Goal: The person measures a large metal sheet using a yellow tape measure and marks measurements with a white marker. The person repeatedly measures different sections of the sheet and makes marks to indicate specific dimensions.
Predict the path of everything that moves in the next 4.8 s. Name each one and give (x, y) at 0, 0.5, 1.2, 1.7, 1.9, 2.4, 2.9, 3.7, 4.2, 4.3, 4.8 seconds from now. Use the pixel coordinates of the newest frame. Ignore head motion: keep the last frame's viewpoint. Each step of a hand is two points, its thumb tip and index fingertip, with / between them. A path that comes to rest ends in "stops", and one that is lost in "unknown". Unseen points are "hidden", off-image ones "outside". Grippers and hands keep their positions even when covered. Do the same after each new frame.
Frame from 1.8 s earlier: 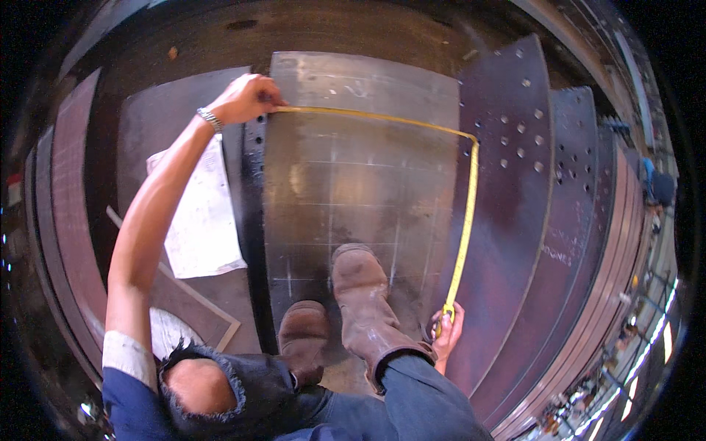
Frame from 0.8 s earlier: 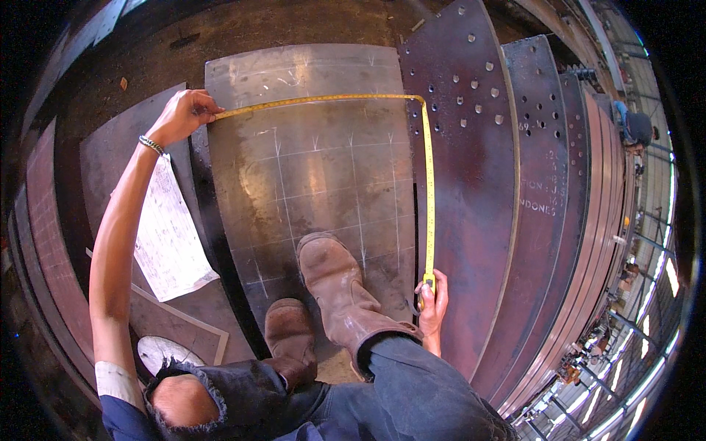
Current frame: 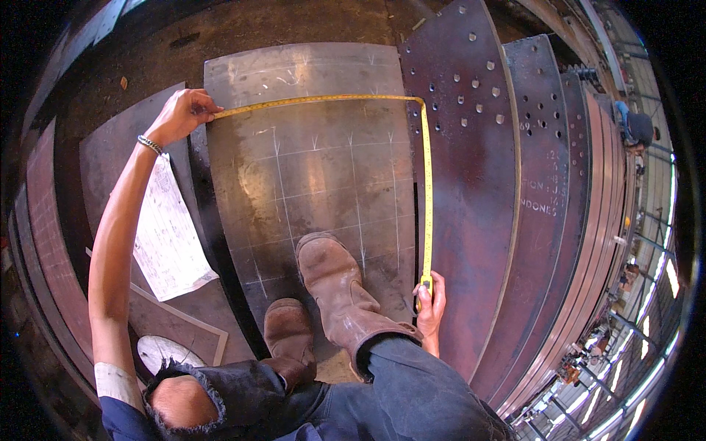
left hand: (209, 118)/(216, 112) (209, 119)/(215, 111) (210, 120)/(218, 112) (214, 117)/(217, 110) (224, 114)/(227, 106) (224, 112)/(232, 102) stops
right hand: (421, 287)/(428, 272) (421, 287)/(428, 272) (421, 287)/(428, 272) (426, 284)/(430, 272) (433, 282)/(434, 268) stops

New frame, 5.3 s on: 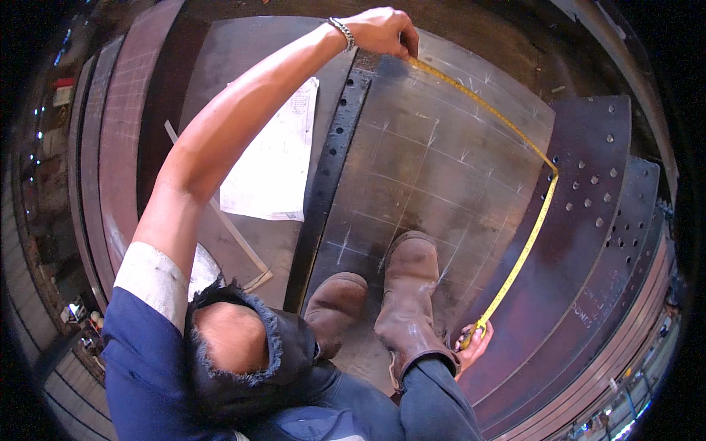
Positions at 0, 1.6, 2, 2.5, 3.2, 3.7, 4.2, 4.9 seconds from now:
left hand: (404, 59)/(410, 53) (356, 31)/(364, 23) (371, 35)/(367, 24) (371, 37)/(365, 28) (366, 40)/(363, 32) stops
right hand: (479, 328)/(484, 318) (464, 330)/(473, 319) (471, 328)/(477, 316) stops

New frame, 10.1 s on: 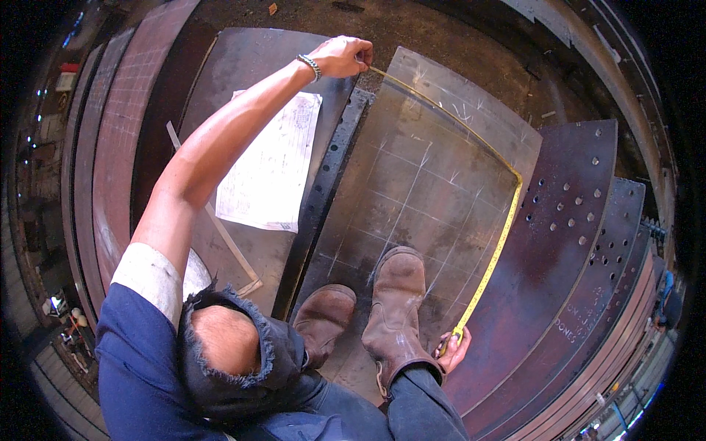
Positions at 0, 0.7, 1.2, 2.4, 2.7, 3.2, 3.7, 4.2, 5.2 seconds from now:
yellow tape measure: (453, 337) (454, 336) (459, 338) (461, 337) (461, 338) (463, 336) (460, 336) (459, 338) (450, 351)
left hand: (363, 67)/(363, 61) (371, 76)/(369, 70) (386, 93)/(389, 87) (375, 94)/(379, 89) (378, 93)/(383, 90) (373, 91)/(378, 87) (372, 91)/(377, 88) (375, 92)/(379, 89) (356, 135)/(363, 129)

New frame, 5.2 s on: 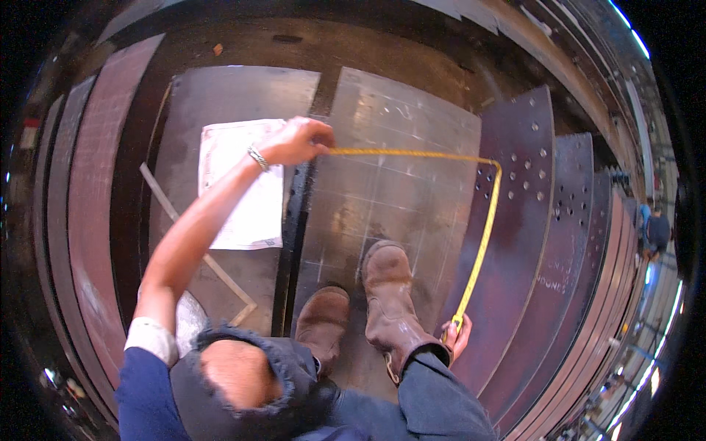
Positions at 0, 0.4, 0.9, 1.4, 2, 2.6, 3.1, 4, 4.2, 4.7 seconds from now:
yellow tape measure: (455, 326) (451, 361) (448, 361) (445, 359) (459, 346) (456, 344) (455, 346) (449, 349) stops
small white and blue marker: hidden (341, 215) (297, 154) (315, 173) (316, 135) (307, 131) (301, 133) (320, 160) (319, 159) (312, 156)
left hand: (324, 150)/(330, 144) (361, 240)/(362, 234) (326, 177)/(325, 173) (342, 192)/(342, 188) (344, 157)/(344, 152) (338, 154)/(336, 148) (326, 155)/(324, 151) (346, 182)/(343, 176) (346, 180)/(343, 175) (340, 176)/(338, 171)
right hand: (451, 324)/(458, 315) (461, 352)/(465, 346) (447, 359)/(457, 351) (445, 356)/(453, 348) (451, 348)/(462, 339) (447, 347)/(459, 339) (445, 349)/(458, 340) (448, 348)/(456, 339) stops

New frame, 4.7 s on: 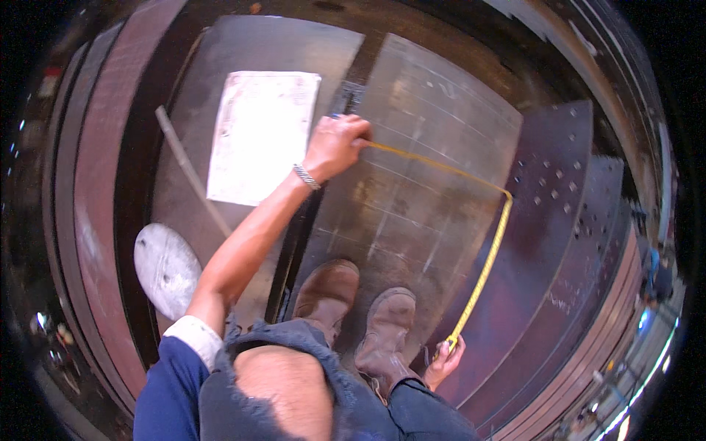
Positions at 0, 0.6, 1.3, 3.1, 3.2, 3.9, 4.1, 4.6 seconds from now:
yellow tape measure: (449, 346) (450, 342) (451, 341) (425, 388) stops
small white and blue marker: (335, 117) (317, 87) (317, 87) (280, 195) (283, 195) (280, 191) stops
left hand: (363, 142)/(362, 136) (345, 112)/(346, 107) (343, 109)/(344, 106) (304, 220)/(306, 217) (307, 219)/(309, 217) (304, 214)/(305, 213) stops
right hand: (443, 342)/(453, 334) (440, 342)/(452, 333) (438, 340)/(450, 332) (402, 392)/(421, 388) stops

